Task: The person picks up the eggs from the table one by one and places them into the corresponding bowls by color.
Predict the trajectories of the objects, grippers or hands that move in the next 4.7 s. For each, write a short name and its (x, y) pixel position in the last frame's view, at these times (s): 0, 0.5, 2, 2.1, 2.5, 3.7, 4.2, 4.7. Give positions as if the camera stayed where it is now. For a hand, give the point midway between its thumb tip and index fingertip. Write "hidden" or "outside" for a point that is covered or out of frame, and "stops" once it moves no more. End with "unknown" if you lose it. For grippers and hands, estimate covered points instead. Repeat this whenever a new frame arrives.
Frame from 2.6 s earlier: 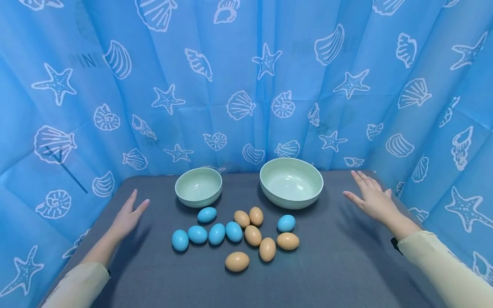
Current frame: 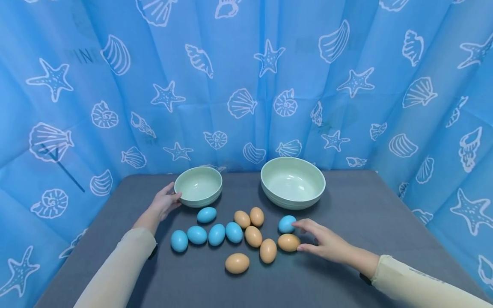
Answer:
brown egg: (289, 242) (289, 243) (288, 243) (287, 241) (284, 235) (269, 220) (262, 212) (258, 207)
right hand: (299, 236) (294, 243) (292, 243) (291, 241) (289, 235) (274, 220) (267, 212) (262, 207)

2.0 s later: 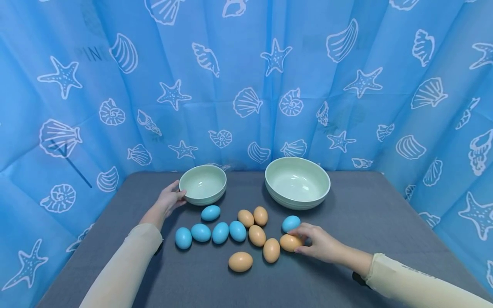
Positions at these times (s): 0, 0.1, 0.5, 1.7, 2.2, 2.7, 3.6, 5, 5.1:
brown egg: (291, 243) (290, 241) (288, 235) (273, 220) (266, 211) (262, 206) (256, 200) (245, 189) (244, 189)
right hand: (295, 243) (294, 241) (293, 235) (278, 219) (271, 212) (266, 206) (260, 199) (250, 188) (249, 187)

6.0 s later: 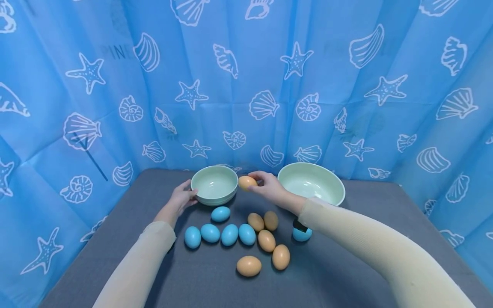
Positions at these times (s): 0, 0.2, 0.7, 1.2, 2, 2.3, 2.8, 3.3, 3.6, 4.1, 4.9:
brown egg: (247, 183) (244, 180) (233, 177) (221, 176) (214, 177) (211, 183) (211, 188) stops
right hand: (252, 181) (249, 180) (242, 176) (234, 176) (228, 179) (225, 184) (223, 189) (226, 186) (236, 180) (257, 188) (274, 207)

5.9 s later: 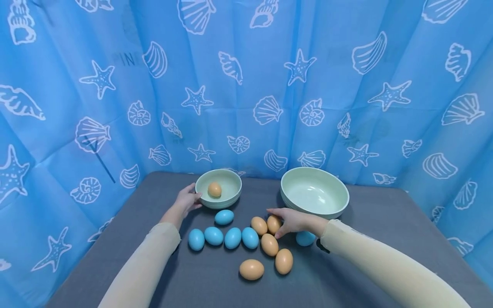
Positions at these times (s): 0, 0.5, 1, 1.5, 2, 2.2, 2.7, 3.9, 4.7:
brown egg: (274, 224) (274, 224) (275, 219) (275, 214) (272, 210) (271, 206) (263, 202) (250, 194) (245, 190)
right hand: (275, 223) (275, 224) (277, 219) (276, 213) (274, 208) (272, 204) (265, 200) (251, 193) (246, 189)

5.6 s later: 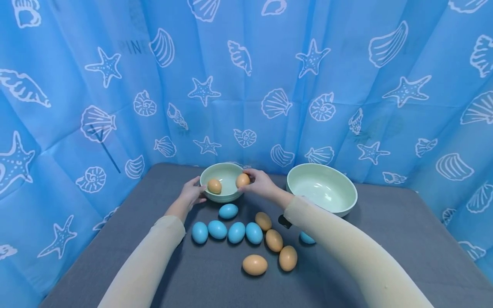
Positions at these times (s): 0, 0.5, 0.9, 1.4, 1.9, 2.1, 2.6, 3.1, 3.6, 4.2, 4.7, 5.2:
brown egg: (243, 181) (238, 180) (235, 179) (233, 183) (229, 188) stops
right hand: (244, 179) (240, 178) (238, 178) (235, 182) (237, 182) (241, 180) (260, 185) (266, 199) (265, 212) (263, 217) stops

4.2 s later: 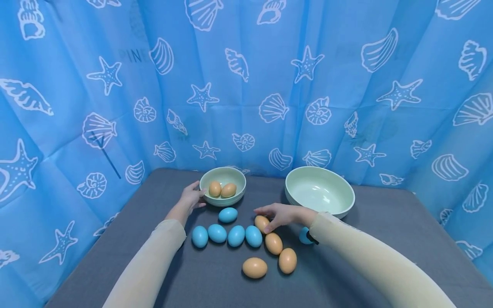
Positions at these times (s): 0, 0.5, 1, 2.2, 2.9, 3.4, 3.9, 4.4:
brown egg: (262, 224) (263, 224) (263, 224) (259, 206) (255, 198) (251, 192) (248, 187) (246, 183)
right hand: (263, 220) (264, 223) (264, 223) (262, 205) (258, 196) (255, 189) (251, 186) (249, 180)

